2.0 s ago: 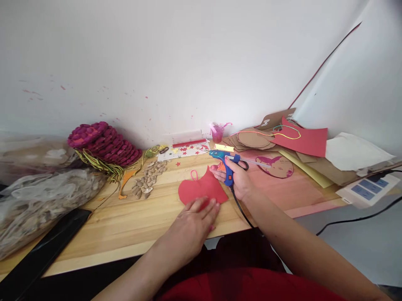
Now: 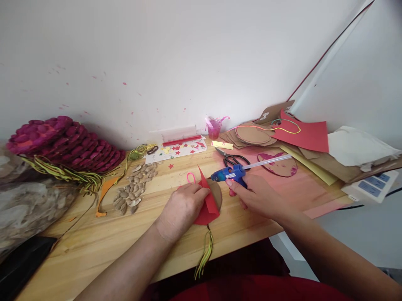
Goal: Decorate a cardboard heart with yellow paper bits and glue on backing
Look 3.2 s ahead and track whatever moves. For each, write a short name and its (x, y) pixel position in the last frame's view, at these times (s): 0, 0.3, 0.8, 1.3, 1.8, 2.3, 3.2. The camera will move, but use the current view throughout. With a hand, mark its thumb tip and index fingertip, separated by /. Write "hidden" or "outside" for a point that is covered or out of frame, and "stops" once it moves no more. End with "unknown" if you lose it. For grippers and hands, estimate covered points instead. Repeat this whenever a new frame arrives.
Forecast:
blue hot glue gun: (233, 174) (233, 174) (233, 175) (233, 174) (234, 176) (237, 180) (246, 197)
right hand: (228, 180)/(232, 193) (227, 181)/(233, 195) (228, 181)/(235, 196) (229, 181)/(235, 194) (230, 183)/(238, 199) (232, 186)/(241, 201) (243, 204)/(257, 223)

